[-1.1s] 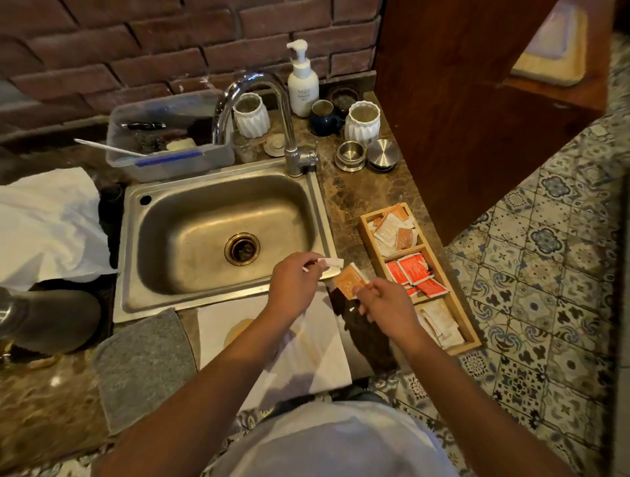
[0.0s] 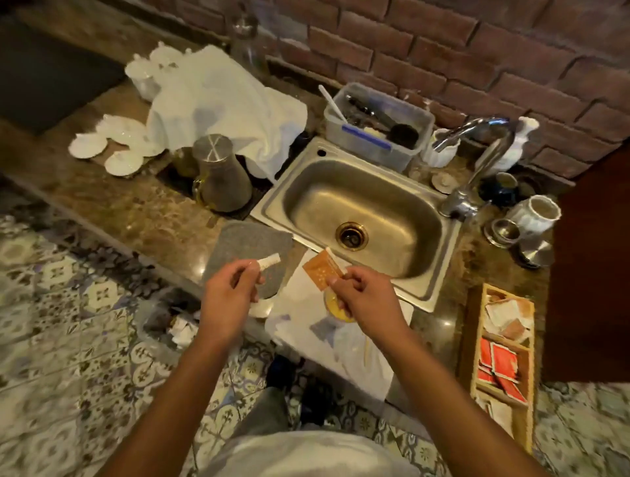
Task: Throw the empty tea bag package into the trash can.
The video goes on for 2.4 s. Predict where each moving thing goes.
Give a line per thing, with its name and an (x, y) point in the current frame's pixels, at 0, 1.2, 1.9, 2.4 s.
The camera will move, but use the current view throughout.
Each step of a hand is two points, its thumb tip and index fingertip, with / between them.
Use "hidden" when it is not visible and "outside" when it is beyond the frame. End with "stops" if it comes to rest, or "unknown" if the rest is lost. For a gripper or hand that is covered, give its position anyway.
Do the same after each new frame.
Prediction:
orange tea bag packet: (322, 269) (152, 348) (172, 317) (170, 325)
small white torn wrapper strip: (268, 262) (98, 366) hidden hidden
left hand: (253, 265)/(263, 274) (80, 370)/(95, 376) (129, 321)/(133, 325) (138, 321)/(142, 328)
right hand: (331, 279)/(342, 299) (160, 352)/(166, 363) (173, 320)/(177, 324) (167, 323)/(177, 326)

